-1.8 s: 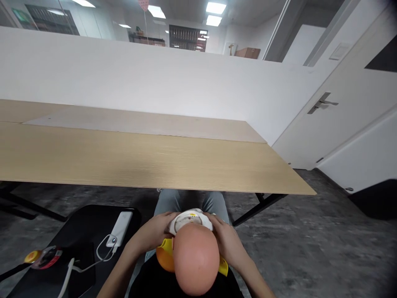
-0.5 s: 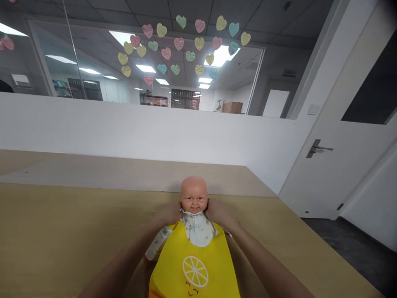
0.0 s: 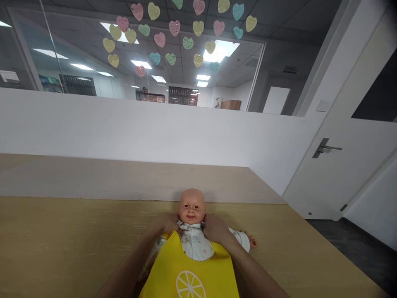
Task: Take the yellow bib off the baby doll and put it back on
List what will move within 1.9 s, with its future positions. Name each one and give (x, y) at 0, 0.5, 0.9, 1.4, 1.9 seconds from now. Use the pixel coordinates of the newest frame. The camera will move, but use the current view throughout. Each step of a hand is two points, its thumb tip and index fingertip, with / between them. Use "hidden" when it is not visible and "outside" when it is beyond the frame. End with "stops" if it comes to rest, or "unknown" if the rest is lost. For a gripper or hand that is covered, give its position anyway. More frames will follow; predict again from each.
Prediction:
baby doll: (192, 291) (190, 266) (194, 262) stops
yellow bib with orange pocket: outside (188, 279) (197, 264) (197, 260) (195, 254)

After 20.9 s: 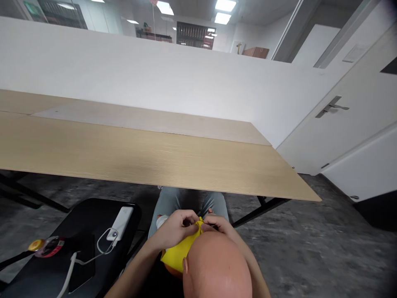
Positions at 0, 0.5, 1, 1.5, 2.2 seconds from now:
left hand: (202, 227)/(201, 229) (198, 228)/(202, 229) (192, 228)/(204, 223) (199, 226)/(202, 225) (197, 228)/(203, 225)
right hand: (205, 225)/(212, 238) (203, 224)/(209, 239) (205, 220)/(210, 231) (204, 221)/(205, 233) (203, 221)/(203, 232)

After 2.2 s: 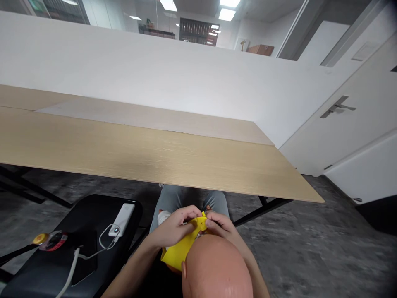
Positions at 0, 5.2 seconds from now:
baby doll: (206, 262) (204, 159)
yellow bib with orange pocket: (178, 250) (209, 156)
right hand: (205, 220)/(204, 231) (214, 133)/(216, 135)

